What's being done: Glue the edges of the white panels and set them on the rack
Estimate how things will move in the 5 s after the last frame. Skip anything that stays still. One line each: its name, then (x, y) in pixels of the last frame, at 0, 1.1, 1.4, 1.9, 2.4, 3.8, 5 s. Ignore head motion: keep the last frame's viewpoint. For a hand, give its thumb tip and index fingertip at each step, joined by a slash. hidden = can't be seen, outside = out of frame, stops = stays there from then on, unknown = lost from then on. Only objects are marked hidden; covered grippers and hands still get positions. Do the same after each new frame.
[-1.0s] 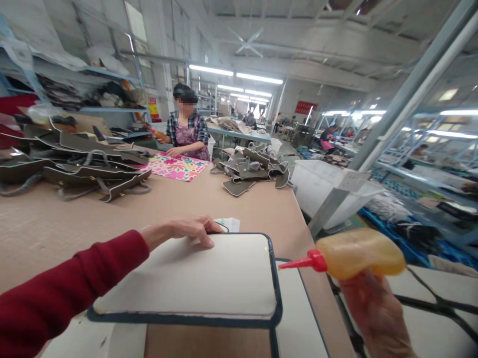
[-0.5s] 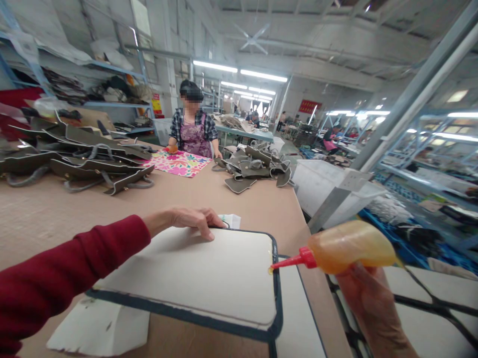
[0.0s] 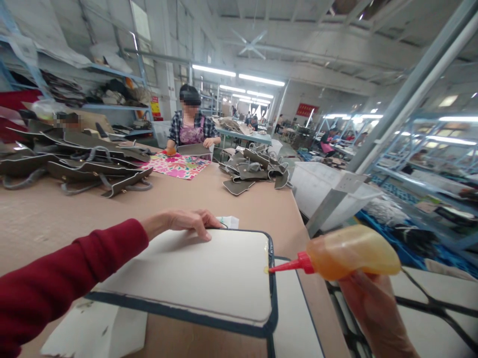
white panel with dark border: (190, 275) (187, 265) (192, 268) (206, 266) (218, 267) (223, 260) (215, 247)
glue bottle with red nozzle: (348, 254) (359, 270) (363, 274) (367, 274) (360, 273) (322, 267) (319, 261)
left hand: (210, 243)/(228, 244) (204, 238)/(222, 234) (207, 239)/(223, 232) (215, 241)/(228, 231) (222, 242)/(233, 232) (227, 227)/(228, 224) (220, 214)/(215, 213)
right hand: (351, 263)/(350, 245) (360, 280)/(362, 262) (357, 282)/(379, 269) (358, 276)/(389, 275) (351, 275)/(380, 269) (317, 273)/(334, 255) (315, 270)/(318, 256)

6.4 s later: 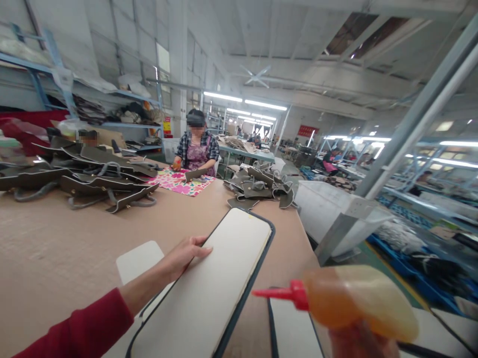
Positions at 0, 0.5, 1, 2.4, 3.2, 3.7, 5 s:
white panel with dark border: (213, 283) (210, 300) (223, 287) (226, 282) (234, 292) (235, 290) (224, 301)
glue bottle with red nozzle: (355, 300) (340, 282) (341, 301) (326, 301) (296, 309) (284, 307) (290, 296)
left hand: (216, 251)/(221, 244) (208, 269)/(215, 255) (222, 250)/(217, 248) (227, 245)/(225, 242) (230, 262)/(239, 251) (231, 265)/(242, 253) (225, 267)/(235, 255)
right hand: (350, 311)/(354, 287) (349, 282)/(346, 272) (341, 307)/(342, 291) (325, 311)/(332, 293) (293, 320)/(311, 295) (286, 313)/(304, 289) (288, 306)/(308, 282)

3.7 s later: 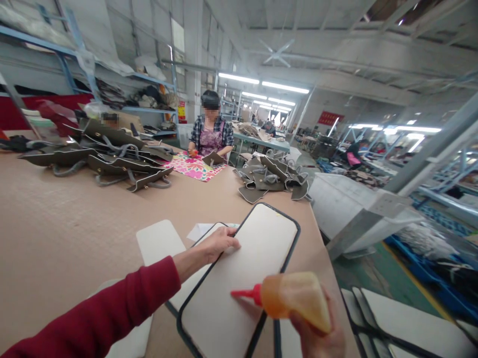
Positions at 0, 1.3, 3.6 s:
white panel with dark border: (243, 273) (231, 283) (230, 278)
glue bottle with red nozzle: (293, 296) (299, 286) hidden
left hand: (240, 250)/(251, 239) (234, 251)/(244, 241) (217, 266)/(220, 245)

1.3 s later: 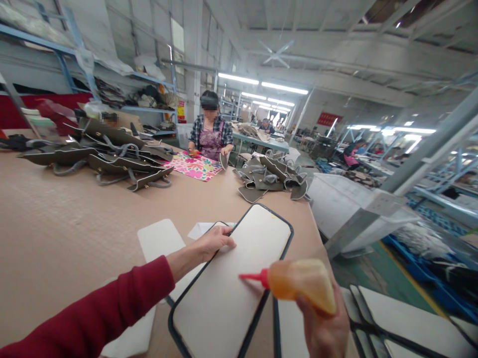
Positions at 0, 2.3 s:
left hand: (235, 248)/(245, 238) (219, 262)/(221, 242)

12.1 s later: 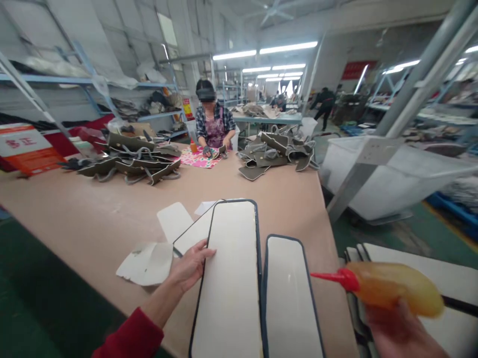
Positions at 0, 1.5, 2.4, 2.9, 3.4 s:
white panel with dark border: (230, 278) (187, 251) (198, 243) (202, 240) (202, 240)
glue bottle with red nozzle: (390, 287) (305, 224) (325, 207) (314, 215) (290, 231)
left hand: (219, 250)/(218, 239) (182, 226)/(198, 210) (189, 223)/(204, 206) (193, 220)/(206, 203) (195, 217)/(206, 202)
right hand: (393, 290)/(388, 275) (305, 231)/(313, 222) (322, 209)/(334, 203) (310, 215)/(321, 210) (290, 233)/(298, 228)

